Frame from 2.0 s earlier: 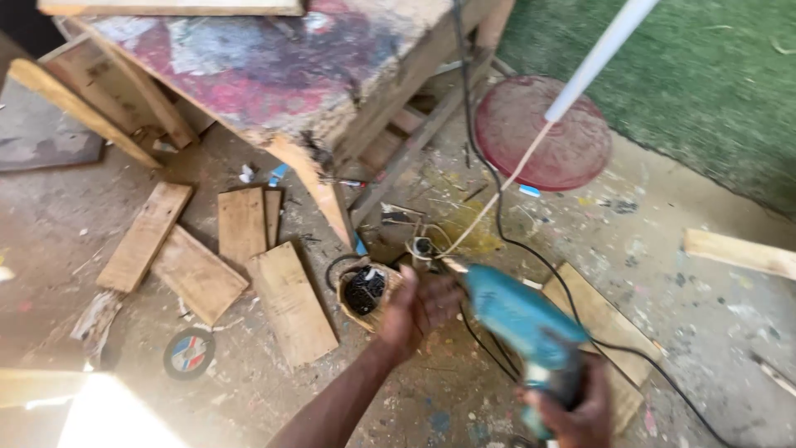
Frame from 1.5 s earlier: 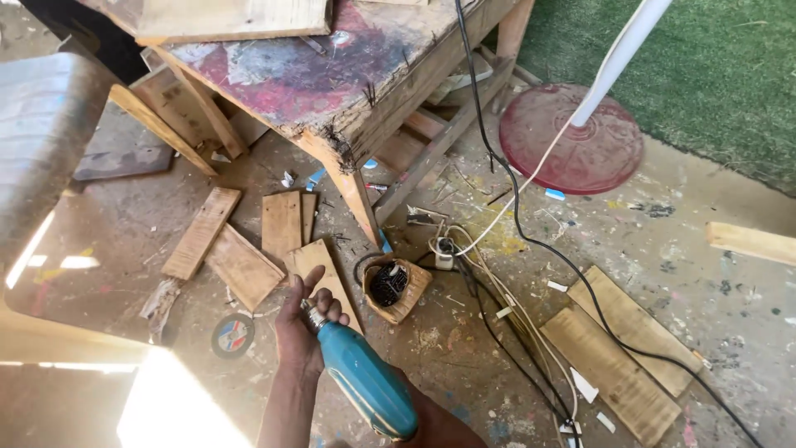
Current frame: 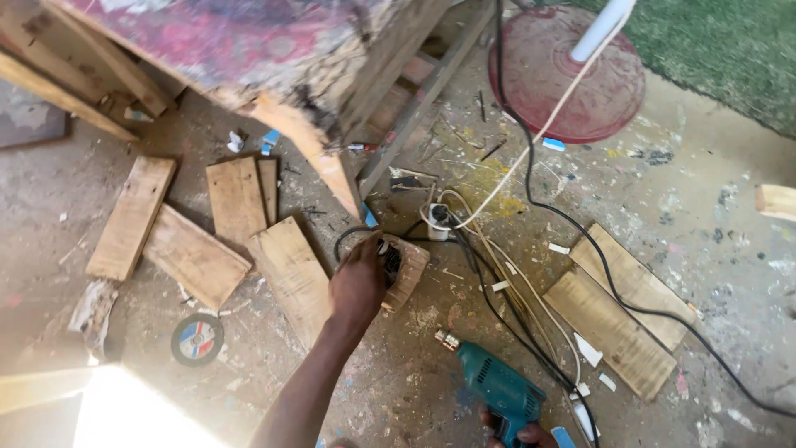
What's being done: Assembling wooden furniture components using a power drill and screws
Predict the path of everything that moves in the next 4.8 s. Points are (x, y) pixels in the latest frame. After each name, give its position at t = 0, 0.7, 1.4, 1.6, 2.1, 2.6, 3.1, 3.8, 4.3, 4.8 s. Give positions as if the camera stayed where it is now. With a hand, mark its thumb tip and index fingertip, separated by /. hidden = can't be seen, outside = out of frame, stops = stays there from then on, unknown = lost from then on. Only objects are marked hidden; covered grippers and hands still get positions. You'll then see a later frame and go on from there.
teal power drill: (504, 392) (502, 379) (505, 386) (503, 386) (495, 385) (465, 398) (433, 401) (403, 433) (479, 393) (529, 367)
pale wooden plank: (292, 276) (292, 276) (292, 276) (292, 276) (292, 276) (292, 276) (292, 276) (292, 276) (305, 293) (299, 296)
thin metal drill bit: hidden hidden hidden (405, 296) (407, 316) hidden hidden hidden hidden hidden
left hand: (379, 259)/(379, 244) (369, 270)/(377, 255) (402, 294)/(403, 287) (396, 293)/(399, 278) (411, 313)/(415, 299) (356, 303)/(374, 313) (310, 318)/(338, 332) (314, 363)/(335, 362) (307, 301)/(275, 303) (289, 323)/(280, 315)
right hand: (522, 431)/(494, 391) (526, 437)/(483, 385) (527, 447)/(486, 395) outside/(487, 392) outside/(483, 393) outside/(454, 410) outside/(422, 431) outside/(416, 418) unknown

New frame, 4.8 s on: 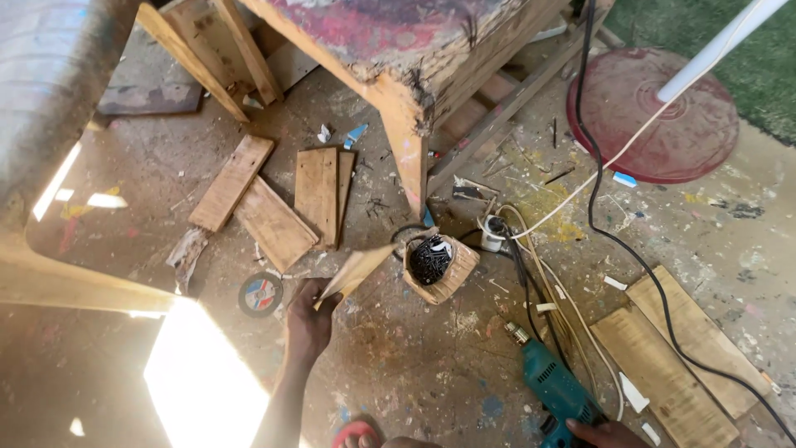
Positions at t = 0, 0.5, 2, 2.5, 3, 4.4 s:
pale wooden plank: (354, 271) (316, 330) hidden hidden (383, 424) (368, 400)
pale wooden plank: outside outside outside hidden hidden (364, 310)
left hand: (341, 296)/(334, 289) (309, 336)/(311, 325) (316, 168)/(317, 177) unknown
right hand: (574, 422)/outside (519, 393)/(526, 410) unknown

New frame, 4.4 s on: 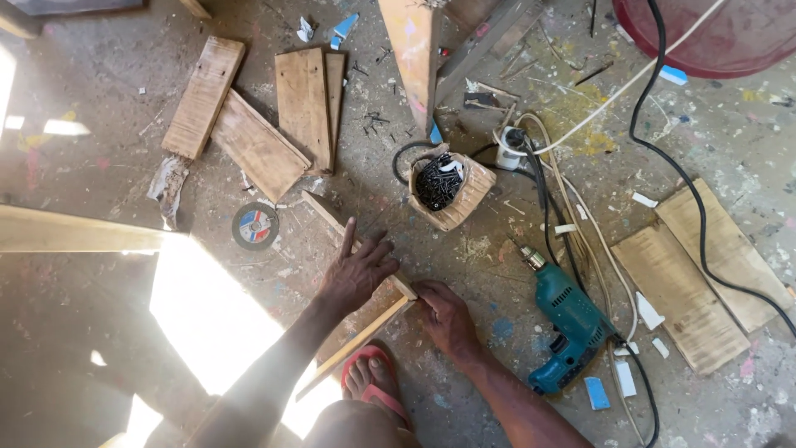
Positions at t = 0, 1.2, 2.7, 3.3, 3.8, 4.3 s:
pale wooden plank: (354, 346) (333, 363) (336, 356) (377, 316) (380, 311) (384, 306)
pale wooden plank: (352, 239) (351, 239) (352, 235) (359, 224) (355, 221) (352, 225)
left hand: (381, 269)/(390, 268) (403, 312)/(393, 305) (403, 309)/(393, 273) (410, 294)/(403, 271) (399, 277)/(401, 270) (403, 303)/(388, 256)

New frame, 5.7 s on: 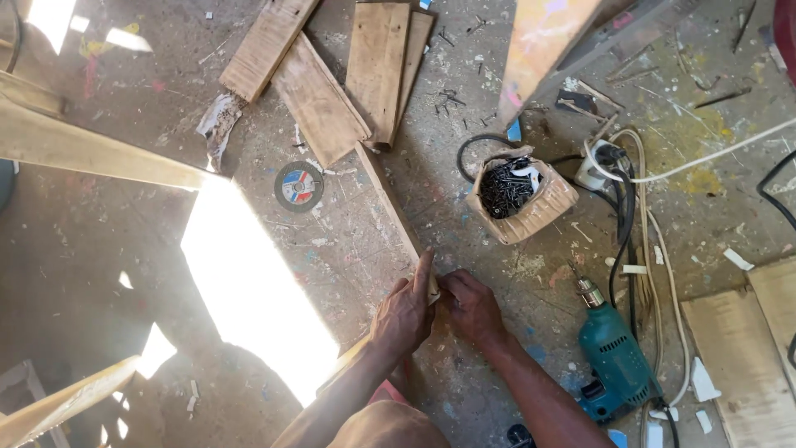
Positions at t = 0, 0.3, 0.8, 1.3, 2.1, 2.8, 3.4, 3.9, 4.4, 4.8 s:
teal power drill: (616, 361) (616, 361) (616, 361) (616, 361) (616, 361) (616, 361) (616, 361) (616, 361) (620, 380) (608, 395)
pale wooden plank: (354, 352) (352, 357) hidden hidden hidden hidden hidden (386, 365) (425, 369) (425, 369)
pale wooden plank: (394, 214) (393, 215) (385, 218) (382, 220) (383, 211) (377, 206) (360, 218) (367, 225) (363, 238) (363, 238)
left hand: (431, 307)/(425, 252) (425, 307)/(420, 248) (428, 311)/(424, 259) (429, 319)/(424, 267) (429, 314)/(426, 262) (428, 309)/(421, 259) (423, 310)/(415, 262) (438, 286)/(419, 251) (518, 189)/(522, 176) (532, 172)/(524, 168)
right hand: (446, 291)/(435, 288) (446, 289)/(435, 286) (440, 300)/(437, 296) (437, 306)/(431, 293) (440, 299)/(431, 291) (443, 304)/(428, 287) (458, 300)/(450, 287) (627, 389)/(648, 379) (598, 401)/(616, 403) (582, 418)/(596, 405)

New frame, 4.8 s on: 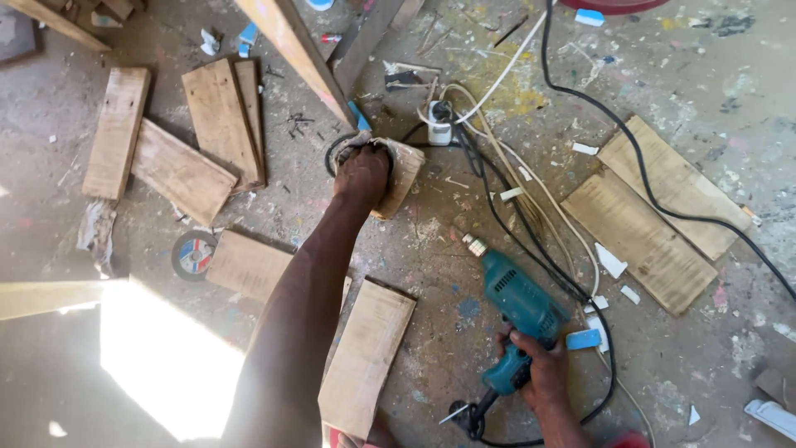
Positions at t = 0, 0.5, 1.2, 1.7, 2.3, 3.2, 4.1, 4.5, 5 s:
teal power drill: (525, 305) (523, 309) (519, 309) (522, 308) (521, 307) (516, 308) (512, 310) (464, 332) (455, 335)
thin metal drill bit: (458, 231) (457, 236) (454, 232) (459, 233) (458, 233) (452, 234) (447, 239) (375, 264) (372, 268)
small black screw: hidden hidden hidden hidden hidden (358, 152) (362, 220) (364, 251) (363, 254)
left hand: (380, 156)/(378, 157) (371, 168)/(381, 168) (370, 176)/(367, 175) (383, 158)/(372, 158) (374, 170)/(373, 163) (351, 161)/(355, 152) (365, 225)/(376, 216) (354, 250)/(357, 238) (347, 255)/(360, 250)
right hand: (516, 335)/(525, 319) (533, 340)/(508, 320) (523, 339)/(501, 318) (525, 338)/(504, 316) (525, 337)/(504, 316) (522, 337)/(500, 316) (518, 345)/(498, 315) (482, 371)/(453, 334) (472, 373)/(445, 334)

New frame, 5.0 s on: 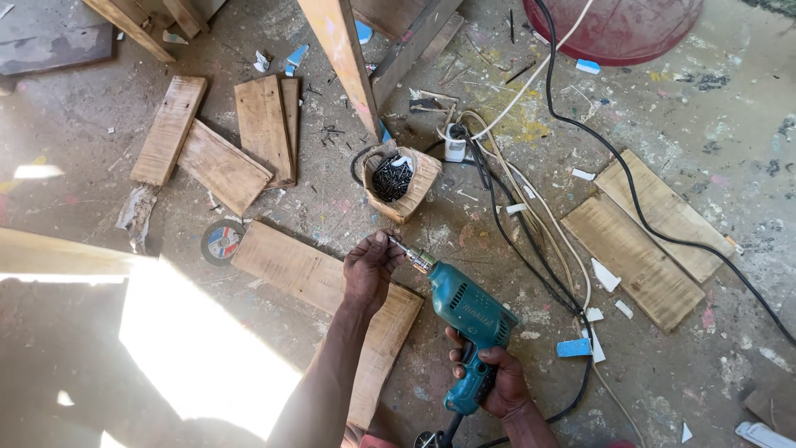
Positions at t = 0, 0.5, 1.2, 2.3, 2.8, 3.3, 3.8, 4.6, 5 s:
teal power drill: (473, 312) (491, 317) (508, 319) (464, 325) (487, 313) stops
pale wooden plank: (383, 352) (383, 352) (357, 326) (365, 327) (374, 322) (372, 324) (376, 331) (366, 341) (371, 325)
pale wooden plank: (296, 268) (296, 268) (296, 268) (296, 268) (296, 268) (296, 268) (296, 268) (308, 238) (333, 217)
thin metal drill bit: (402, 248) (422, 252) (444, 250) (397, 270) (427, 256) stops
small black screw: (392, 239) (413, 246) (434, 241) (387, 263) (419, 250) stops
left hand: (379, 236)/(391, 234) (403, 243)/(412, 249) (369, 331)/(368, 301) (374, 330)/(373, 303) (375, 330)/(379, 299) (372, 331)/(372, 300) (378, 326)/(374, 297) (342, 264)/(311, 268) (373, 264)/(345, 223)
right hand: (485, 357)/(460, 323) (500, 360)/(478, 328) (521, 362)/(496, 329) (480, 366)/(453, 343) (499, 349)/(478, 326) (493, 352)/(495, 388) (398, 319)/(380, 284) (385, 318)/(381, 278) (383, 314)/(386, 275)

